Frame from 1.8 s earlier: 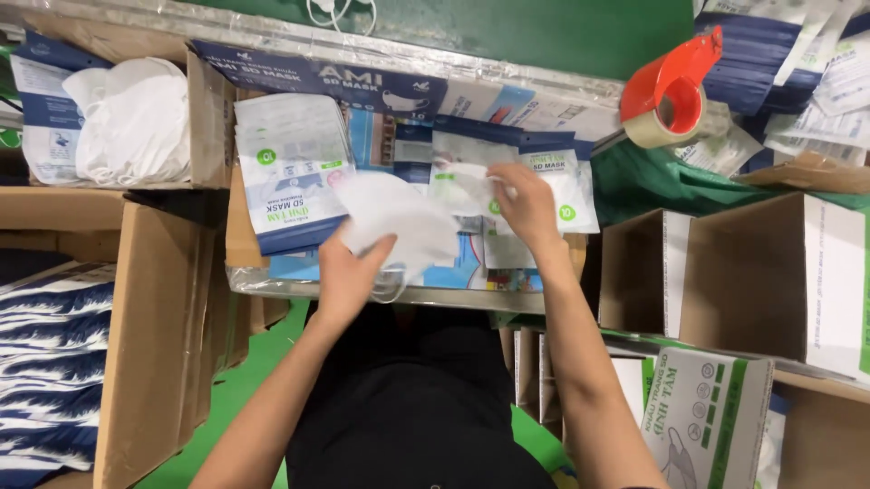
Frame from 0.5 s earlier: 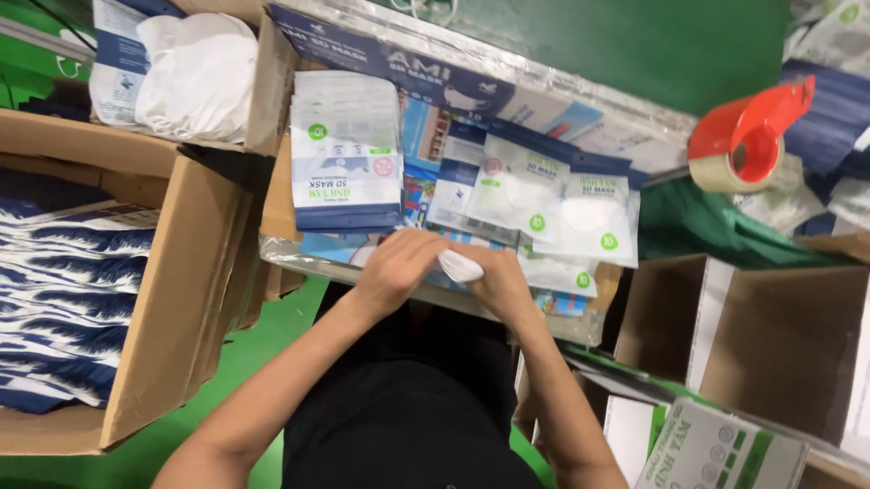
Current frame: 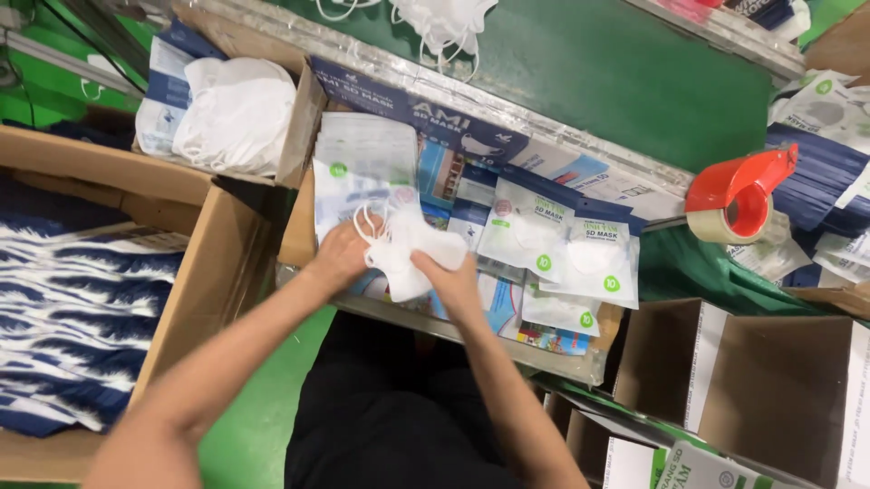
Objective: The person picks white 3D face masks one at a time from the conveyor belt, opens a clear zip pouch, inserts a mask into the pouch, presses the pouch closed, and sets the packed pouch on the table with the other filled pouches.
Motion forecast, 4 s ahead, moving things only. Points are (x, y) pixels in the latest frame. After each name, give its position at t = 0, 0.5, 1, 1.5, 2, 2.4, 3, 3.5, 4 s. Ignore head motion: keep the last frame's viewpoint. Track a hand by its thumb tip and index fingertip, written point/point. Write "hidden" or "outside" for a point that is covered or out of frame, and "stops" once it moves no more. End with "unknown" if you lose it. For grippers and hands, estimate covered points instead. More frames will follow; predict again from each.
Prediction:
stack of white masks: (412, 250) (470, 249) (440, 258) (495, 278) hidden hidden hidden hidden hidden
stack of white masks: (442, 16) (442, 16) (442, 16) (442, 16) (442, 16) (442, 16) (573, 37) (463, 253) (458, 289)
zip pouch with blue top: (362, 197) (426, 214) (383, 216) (485, 258) (520, 314) (570, 254) stops
left hand: (377, 248)/(383, 237) (443, 253)/(440, 247) (400, 247)/(393, 231) (467, 286)/(484, 267) (491, 282)/(483, 275) (521, 285)/(520, 225) (531, 186)/(529, 139) (450, 267)/(454, 215) (426, 275)/(428, 261)
right hand: (413, 264)/(420, 250) (453, 246)/(472, 235) (444, 281)/(447, 256) (507, 315)/(506, 315) (557, 301)/(576, 273) (598, 110)/(606, 93) (557, 56)/(572, 34) (456, 269)/(472, 218) (439, 291)/(443, 264)

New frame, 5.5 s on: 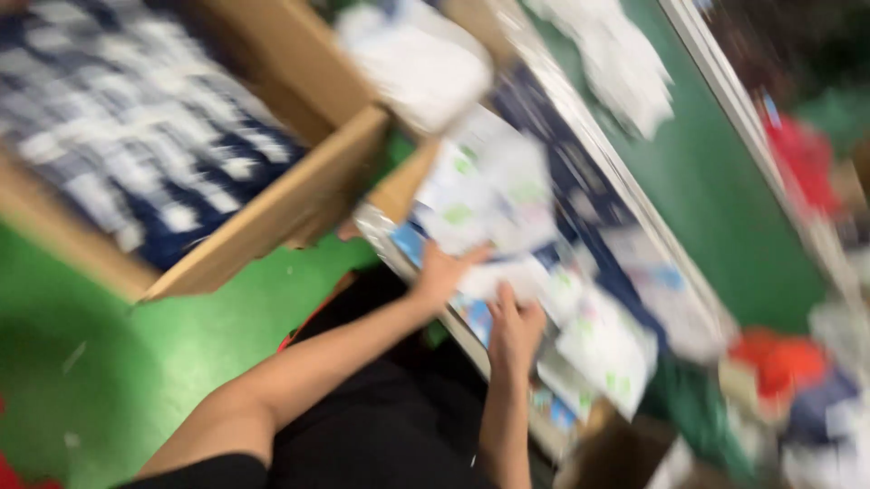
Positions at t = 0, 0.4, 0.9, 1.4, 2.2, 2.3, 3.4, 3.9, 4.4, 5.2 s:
stack of white masks: (506, 281) (545, 285) hidden hidden hidden hidden hidden hidden hidden hidden
stack of white masks: (608, 55) (608, 55) (608, 55) (608, 55) (608, 55) (608, 55) hidden hidden hidden (672, 137)
zip pouch with blue top: (483, 204) (505, 247) (523, 314) (620, 311) (635, 362) (641, 384) outside outside outside outside
filled mask pouch: (582, 250) (582, 250) (582, 250) (582, 250) (604, 285) (597, 285) hidden hidden hidden hidden
left hand: (489, 252)/(485, 239) (525, 266)/(544, 231) (514, 262)/(515, 257) (578, 280)/(572, 263) (580, 296)/(600, 243) (576, 293)/(590, 237) (604, 462)/(652, 459) outside outside (578, 315)/(602, 288)
right hand: (506, 287)/(510, 279) (541, 299)/(547, 293) (570, 305)/(579, 283) (630, 324)/(640, 315) (648, 381)/(654, 369) (654, 409)/(656, 394) outside outside outside (650, 127)/(710, 140)

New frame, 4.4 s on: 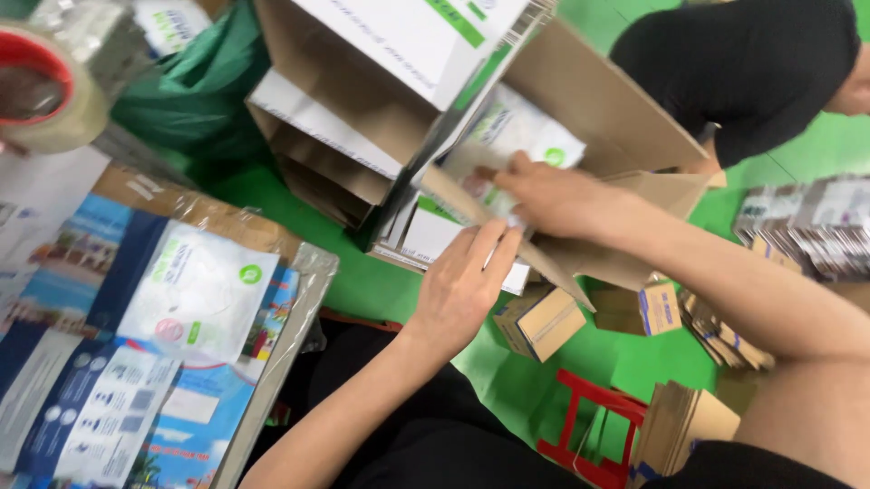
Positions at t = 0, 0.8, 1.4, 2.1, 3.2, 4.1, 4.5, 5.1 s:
stack of white masks: hidden outside (43, 458) (177, 447) (163, 449) (149, 460) hidden hidden
zip pouch with blue top: (514, 152) (507, 195) (497, 253) stops
white and green carton with flap: (496, 231) (475, 271) (456, 309) stops
left hand: (496, 266)/(515, 226) (114, 478)/(37, 483) outside (189, 488)/outside outside outside outside (203, 396)/(101, 424)
right hand: (521, 215)/(499, 183) outside outside (194, 448)/(140, 471) outside/(125, 485) outside (178, 424)/(151, 436) outside

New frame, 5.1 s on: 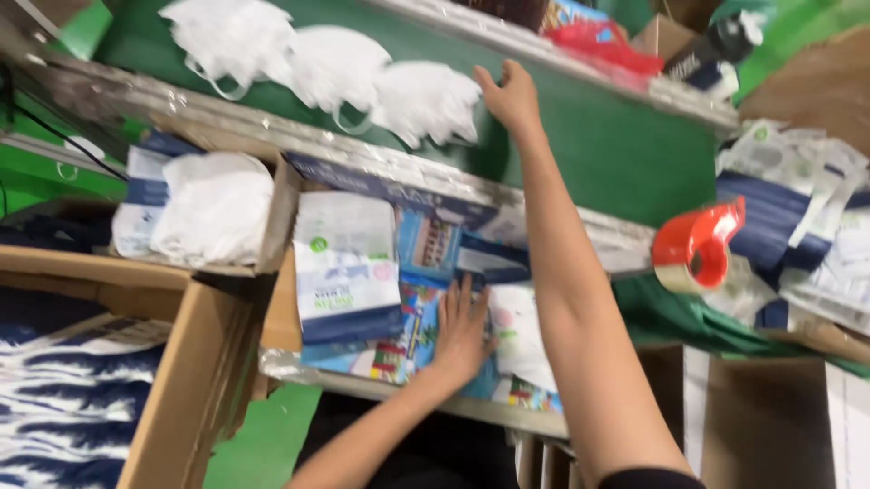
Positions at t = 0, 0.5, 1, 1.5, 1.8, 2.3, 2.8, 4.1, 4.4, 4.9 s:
stack of white masks: (427, 101) (463, 167) (471, 315) (453, 354) (452, 312) (423, 307) (502, 310) hidden hidden hidden
stack of white masks: (333, 68) (333, 68) (333, 68) (333, 68) (333, 68) (333, 68) (333, 68) (333, 68) (333, 68) (423, 89)
zip pouch with blue top: (348, 283) (348, 283) (348, 283) (348, 283) (366, 273) (358, 273) (440, 268) (489, 356) (530, 295) (530, 295)
left hand: (494, 342)/(485, 288) (490, 281)/(466, 214) (459, 334)/(462, 277) (426, 349)/(438, 334) (365, 310)/(377, 294) (384, 311)/(382, 296) (429, 321)/(415, 306) (459, 317)/(453, 303) (484, 315)/(447, 263) (428, 285)/(413, 244)
right hand: (474, 74)/(502, 66) (466, 184)/(501, 143) (469, 327)/(481, 288) (441, 362)/(440, 336) (455, 313)/(456, 303) (420, 305)/(427, 289) (470, 302)/(473, 293) (531, 319)/(537, 289) (563, 243)/(588, 211) (424, 101)/(446, 65)

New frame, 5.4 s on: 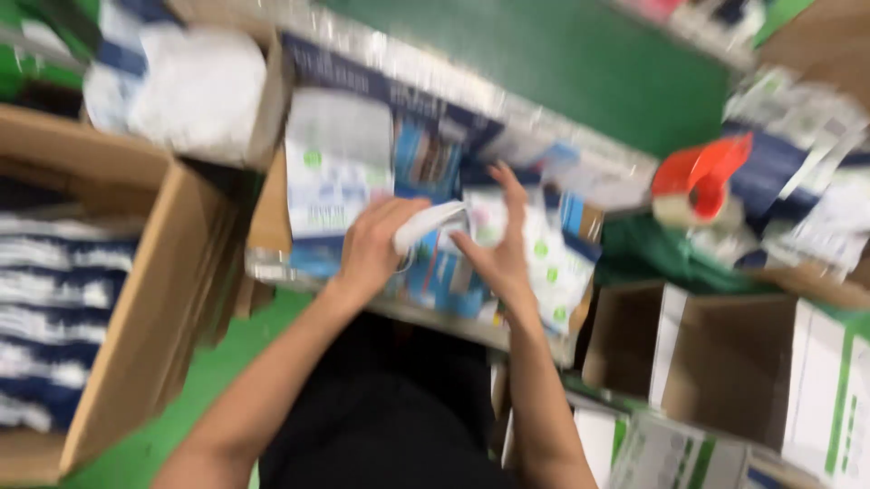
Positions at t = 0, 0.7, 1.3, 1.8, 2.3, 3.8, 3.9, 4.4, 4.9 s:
stack of white masks: (428, 224) (436, 279) (403, 244) (477, 250) (457, 212) hidden hidden hidden hidden
zip pouch with blue top: (337, 190) (337, 190) (343, 191) (410, 198) (403, 197) (561, 245) (547, 264) (549, 271) (537, 296)
filled mask pouch: (564, 278) (564, 278) (564, 278) (564, 278) (564, 278) (542, 305) (529, 315) hidden hidden
pouch with blue printed back: (481, 206) (481, 206) (481, 206) (481, 206) (481, 206) (481, 206) (511, 210) hidden hidden
left hand: (414, 226)/(421, 200) (402, 277)/(409, 268) (379, 249)/(376, 233) (370, 238)/(336, 207) (436, 285)/(442, 285) (468, 207)/(449, 191) (496, 213)/(472, 203) (515, 278)/(533, 230) (531, 305)/(544, 284)
right hand: (452, 230)/(503, 166) (431, 286)/(425, 260) (401, 242)/(409, 226) (445, 235)/(454, 222) (445, 231)/(443, 222) (574, 253)/(608, 234) (557, 272)/(602, 258) (545, 291)/(624, 243) (547, 344)/(593, 323)

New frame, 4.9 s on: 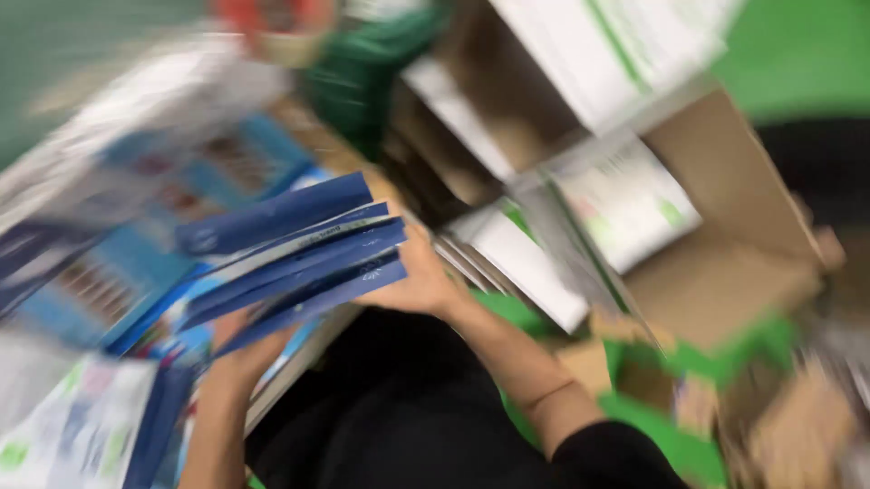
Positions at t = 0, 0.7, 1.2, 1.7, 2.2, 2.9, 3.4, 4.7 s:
stack of white masks: outside outside outside outside outside (70, 325) (31, 358) (279, 317)
zip pouch with blue top: (299, 265) (645, 197) (659, 214) stops
white and green carton with flap: (571, 251) (617, 245) (602, 255) hidden hidden (577, 262) stops
left hand: (296, 290)/(293, 246) (611, 281)/(637, 254) (597, 281)/(646, 245) (462, 257)/(453, 208) (134, 393)/(65, 385) (96, 356)/(91, 336) (69, 379)/(64, 359) (261, 316)/(235, 305)
right hand: (347, 294)/(357, 223) (636, 215)/(658, 159) (722, 261)/(760, 218) (383, 248)/(361, 240) outside outside (90, 401)/(8, 372) (292, 311)/(247, 254)

